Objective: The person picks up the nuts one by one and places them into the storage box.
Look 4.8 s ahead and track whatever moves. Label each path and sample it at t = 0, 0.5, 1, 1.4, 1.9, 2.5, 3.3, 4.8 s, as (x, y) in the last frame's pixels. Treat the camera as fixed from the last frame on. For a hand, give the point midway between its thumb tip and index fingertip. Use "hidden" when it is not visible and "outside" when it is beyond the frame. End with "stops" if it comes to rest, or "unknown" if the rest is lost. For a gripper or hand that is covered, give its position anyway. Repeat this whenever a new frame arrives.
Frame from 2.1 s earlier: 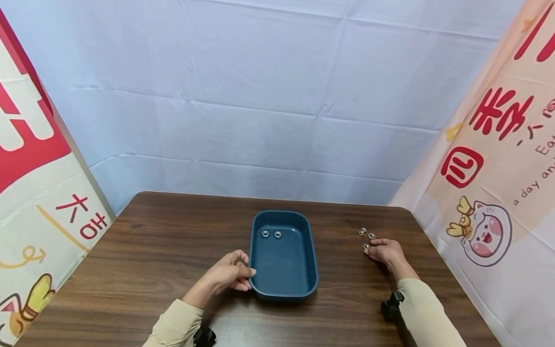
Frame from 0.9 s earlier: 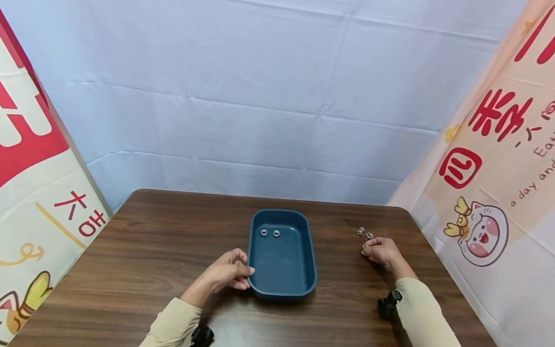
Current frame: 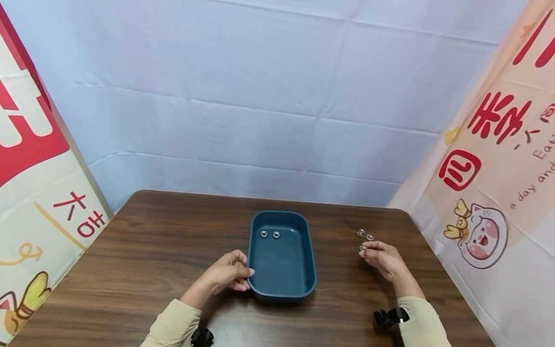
small silver hex nut: (362, 249) (354, 244) (342, 242) (334, 239) (323, 233) (308, 229) (294, 227) hidden
right hand: (368, 248) (358, 243) (347, 243) (339, 240) (328, 234) (315, 231) (300, 227) (297, 232)

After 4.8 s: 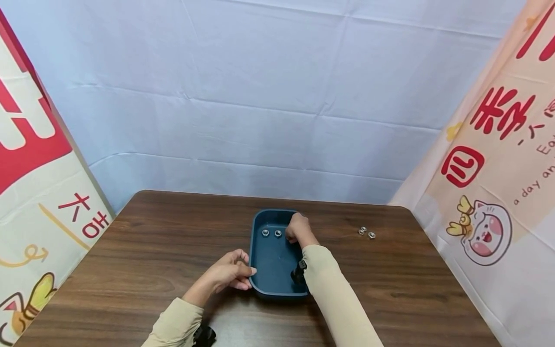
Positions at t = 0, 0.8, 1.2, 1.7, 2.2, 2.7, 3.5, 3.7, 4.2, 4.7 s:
right hand: (299, 230) (283, 232) (281, 239) (284, 245) (298, 249) (311, 252) (328, 257) (332, 257) (343, 257) (351, 255)

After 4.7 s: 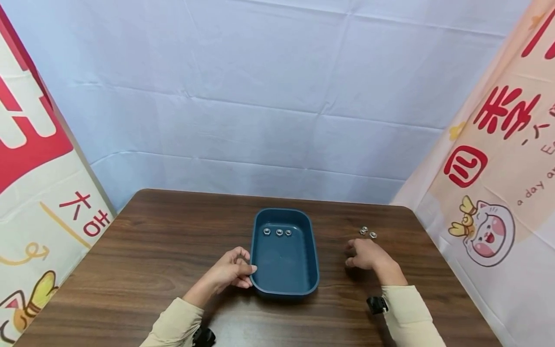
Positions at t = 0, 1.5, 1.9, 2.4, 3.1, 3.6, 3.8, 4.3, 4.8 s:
right hand: (352, 255) (377, 238) (384, 228) (391, 227) (383, 232) (378, 235) (375, 237) (377, 240) (379, 234)

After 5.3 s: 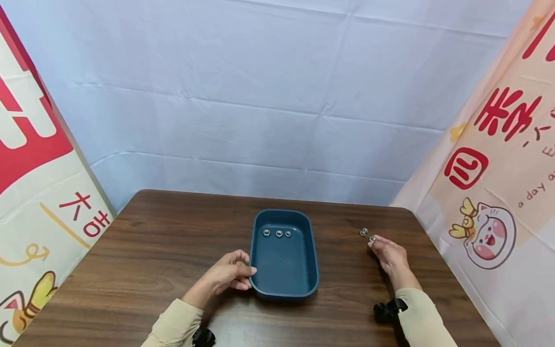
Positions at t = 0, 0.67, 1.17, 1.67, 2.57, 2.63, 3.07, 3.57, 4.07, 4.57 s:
silver hex nut: (372, 238) (360, 241) (351, 239) (343, 238) (317, 239) (315, 239) (304, 240) (292, 240) (284, 231) (274, 234)
right hand: (378, 239) (366, 241) (356, 238) (346, 239) (323, 240) (322, 241) (311, 243) (300, 241) (290, 232) (282, 235)

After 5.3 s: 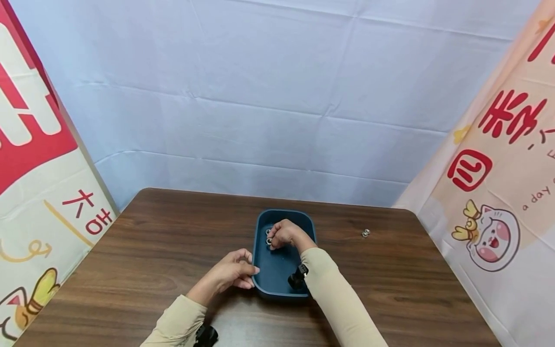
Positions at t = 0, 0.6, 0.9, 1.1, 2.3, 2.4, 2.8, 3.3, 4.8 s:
right hand: (278, 243) (279, 239) (277, 234) (277, 236) (306, 250) (309, 251) (327, 253) (342, 255) (370, 241)

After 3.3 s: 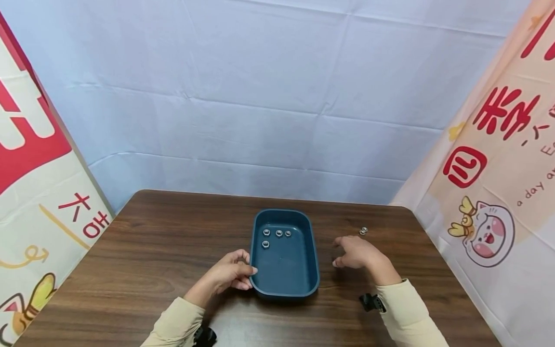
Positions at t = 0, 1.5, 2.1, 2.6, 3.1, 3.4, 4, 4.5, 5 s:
small silver hex nut: (362, 232) (362, 232) (362, 232) (362, 232) (361, 232) (361, 233) (355, 236) (350, 239) (346, 236)
right hand: (340, 254) (367, 239) (373, 233) (371, 233) (367, 236) (367, 236) (362, 239) (361, 241) (351, 237)

